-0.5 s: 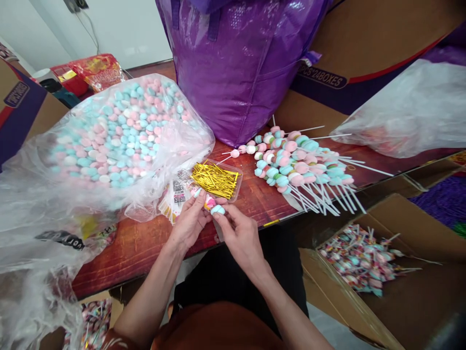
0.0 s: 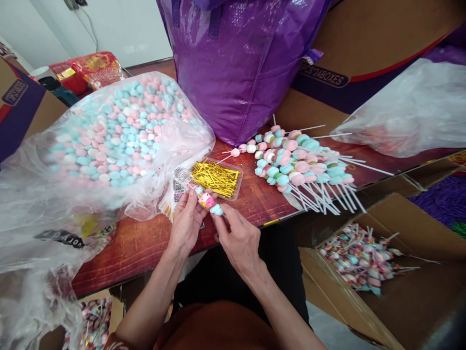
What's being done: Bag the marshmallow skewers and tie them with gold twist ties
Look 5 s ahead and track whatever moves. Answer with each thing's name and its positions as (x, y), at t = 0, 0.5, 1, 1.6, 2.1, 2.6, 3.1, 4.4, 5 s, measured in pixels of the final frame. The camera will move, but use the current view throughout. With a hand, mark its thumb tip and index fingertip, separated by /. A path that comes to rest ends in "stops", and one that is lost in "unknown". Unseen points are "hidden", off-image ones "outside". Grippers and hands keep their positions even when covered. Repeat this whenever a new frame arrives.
clear printed candy sleeve: (197, 192) (197, 191) (197, 191) (196, 191) (197, 190) (205, 188) (206, 187) (205, 199) (204, 190)
left hand: (199, 190)/(199, 191) (195, 187)/(195, 188) (204, 194)/(207, 195) (204, 195)/(203, 191) (203, 197)/(205, 197) (217, 209)/(214, 204) (215, 203)/(213, 202) (212, 217)/(216, 220) (195, 198)/(204, 202)
right hand: (218, 213)/(216, 209) (218, 215)/(221, 228) (214, 210)/(219, 226) (215, 215)/(218, 205) (218, 214)/(216, 221) (221, 216)/(221, 205) (224, 220)/(219, 202) (226, 218)/(216, 219) (226, 219)/(217, 219)

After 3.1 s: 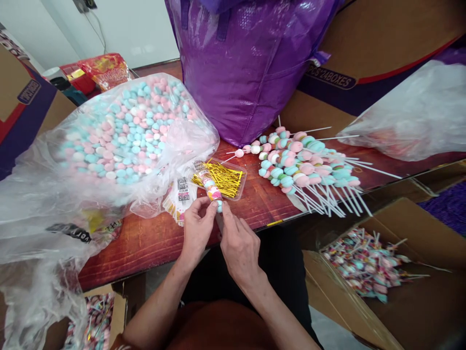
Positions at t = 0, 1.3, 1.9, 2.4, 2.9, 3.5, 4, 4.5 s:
pastel marshmallow skewer: (214, 194) (216, 202) (215, 199) (209, 205) (210, 206) (209, 202) (207, 197) (203, 192)
clear printed candy sleeve: (210, 186) (209, 197) (208, 188) (200, 194) (201, 195) (202, 194) (204, 191) (202, 189)
left hand: (219, 202)/(217, 200) (216, 215)/(219, 219) (200, 196)/(208, 200) (196, 184)/(206, 190) (200, 184)/(207, 190) (209, 189)/(212, 195) (219, 198)/(221, 199) (218, 207)/(226, 203)
right hand: (227, 218)/(223, 201) (230, 217)/(220, 218) (230, 217)/(220, 217) (223, 223)/(213, 209) (224, 225)/(216, 207) (226, 222)/(222, 218) (220, 219)/(216, 228) (217, 214)/(215, 224)

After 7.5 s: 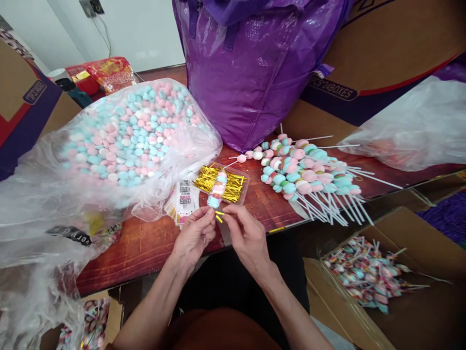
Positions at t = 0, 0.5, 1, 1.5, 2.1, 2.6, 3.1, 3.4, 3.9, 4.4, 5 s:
pastel marshmallow skewer: (217, 192) (223, 193) (212, 206) (435, 264) hidden hidden hidden hidden hidden hidden hidden
clear printed candy sleeve: (218, 190) (224, 191) (212, 204) (439, 266) hidden hidden hidden hidden hidden hidden hidden
gold twist tie: (218, 216) (218, 221) (217, 236) hidden hidden hidden hidden hidden hidden hidden hidden
clear printed candy sleeve: hidden hidden hidden (188, 209) (219, 215) (221, 210) (219, 210) (222, 204) (216, 198) (208, 192) (205, 192)
pastel marshmallow skewer: hidden hidden hidden hidden hidden hidden hidden hidden hidden (290, 190) (250, 207)
left hand: (219, 212)/(213, 213) (215, 207)/(223, 209) (222, 228)/(222, 226) (183, 207)/(185, 209) (209, 211)/(212, 220) (216, 207)/(205, 209) (208, 198)/(206, 200) (213, 194)/(204, 197) (206, 189)/(201, 194) (197, 183)/(195, 190) (198, 184)/(196, 192)
right hand: (226, 216)/(220, 218) (228, 214)/(224, 219) (218, 237)/(211, 246) (422, 251)/(399, 259) (225, 210)/(223, 214) (234, 205)/(234, 223) (236, 206)/(241, 225) (250, 196)/(252, 215) (297, 182)/(297, 187) (304, 197)/(299, 198) (282, 224)/(276, 223)

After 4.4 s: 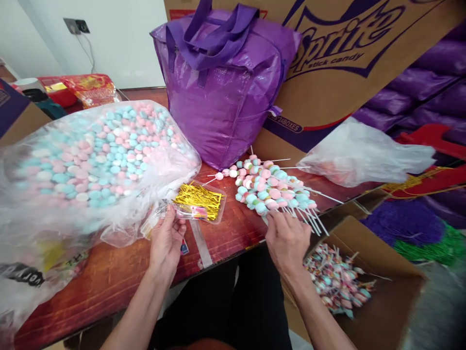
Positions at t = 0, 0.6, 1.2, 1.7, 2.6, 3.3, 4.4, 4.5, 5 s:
clear printed candy sleeve: (186, 211) (183, 212) (182, 218) (177, 217) (182, 218) (184, 217) (183, 225) (185, 225) (171, 217)
pastel marshmallow skewer: (261, 207) (225, 225) (212, 230) (202, 232) (198, 230) (197, 231) (188, 231) (186, 226) (173, 219)
left hand: (174, 203)/(174, 210) (176, 204)/(174, 211) (179, 209)/(176, 209) (177, 208)/(176, 211) (192, 217)/(190, 211) (192, 217)/(192, 216) (187, 219)/(191, 219) (190, 224)/(194, 223) (186, 230)/(193, 228)
right hand: (272, 214)/(268, 214) (253, 241)/(248, 241) (237, 247)/(234, 249) (226, 245)/(222, 252) (218, 247)/(213, 254) (208, 248)/(211, 259) (204, 256)/(209, 276) (204, 256)/(207, 276) (188, 247)/(187, 254)

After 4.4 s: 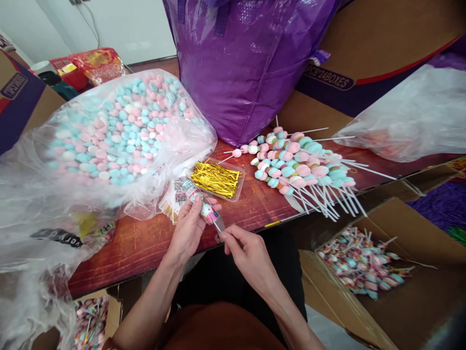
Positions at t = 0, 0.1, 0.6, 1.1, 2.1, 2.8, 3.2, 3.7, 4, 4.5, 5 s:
clear printed candy sleeve: (199, 201) (201, 202) (187, 193) (166, 189) (209, 182) (222, 189) (229, 193) (217, 186) (218, 188) (197, 197) (443, 257)
pastel marshmallow skewer: (205, 207) (202, 203) (188, 195) (168, 191) (208, 185) (221, 191) (228, 195) (216, 189) (217, 192) (198, 200) (440, 259)
gold twist tie: hidden hidden hidden hidden (201, 201) (212, 216) (216, 217) (219, 218) (214, 216) (213, 227) hidden
left hand: (203, 195)/(207, 196) (207, 200)/(210, 200) (203, 205)/(210, 205) (181, 207)/(185, 200) (204, 201)/(199, 203) (215, 212)/(210, 215) (217, 213)/(221, 212) (216, 212)/(209, 213) (210, 207)/(218, 208) (210, 221)/(213, 229) (179, 205)/(179, 209)
right hand: (222, 231)/(226, 249) (221, 231)/(225, 249) (205, 222)/(204, 229) (214, 203)/(210, 214) (212, 205)/(208, 210) (218, 214)/(220, 219) (222, 214)/(220, 216) (223, 216)/(212, 214) (222, 216)/(216, 221) (216, 227)/(206, 229) (383, 275)/(383, 282)

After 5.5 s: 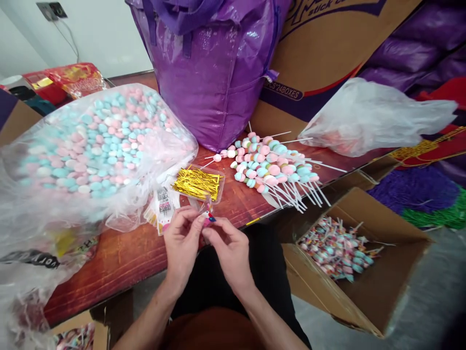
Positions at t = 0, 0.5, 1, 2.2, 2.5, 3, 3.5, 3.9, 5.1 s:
clear printed candy sleeve: (207, 211) (211, 212) (209, 215) (188, 200) (183, 198) (184, 199) (178, 200) (180, 201) (186, 205)
pastel marshmallow skewer: hidden hidden hidden (259, 176) (229, 207) (225, 215) (219, 216) (219, 216) (212, 217)
left hand: (204, 216)/(201, 216) (200, 211)/(204, 211) (214, 210)/(210, 211) (179, 190)/(180, 196) (174, 190)/(176, 197) (176, 192)/(178, 193) (169, 191)/(172, 197) (172, 193)/(175, 198) (179, 198)/(182, 198)
right hand: (205, 228)/(205, 226) (220, 216)/(221, 229) (221, 212)/(220, 226) (271, 170)/(268, 174) (258, 221)/(254, 224) (256, 227)/(252, 230) (251, 225)/(249, 231) (251, 227)/(247, 233) (240, 227)/(238, 235)

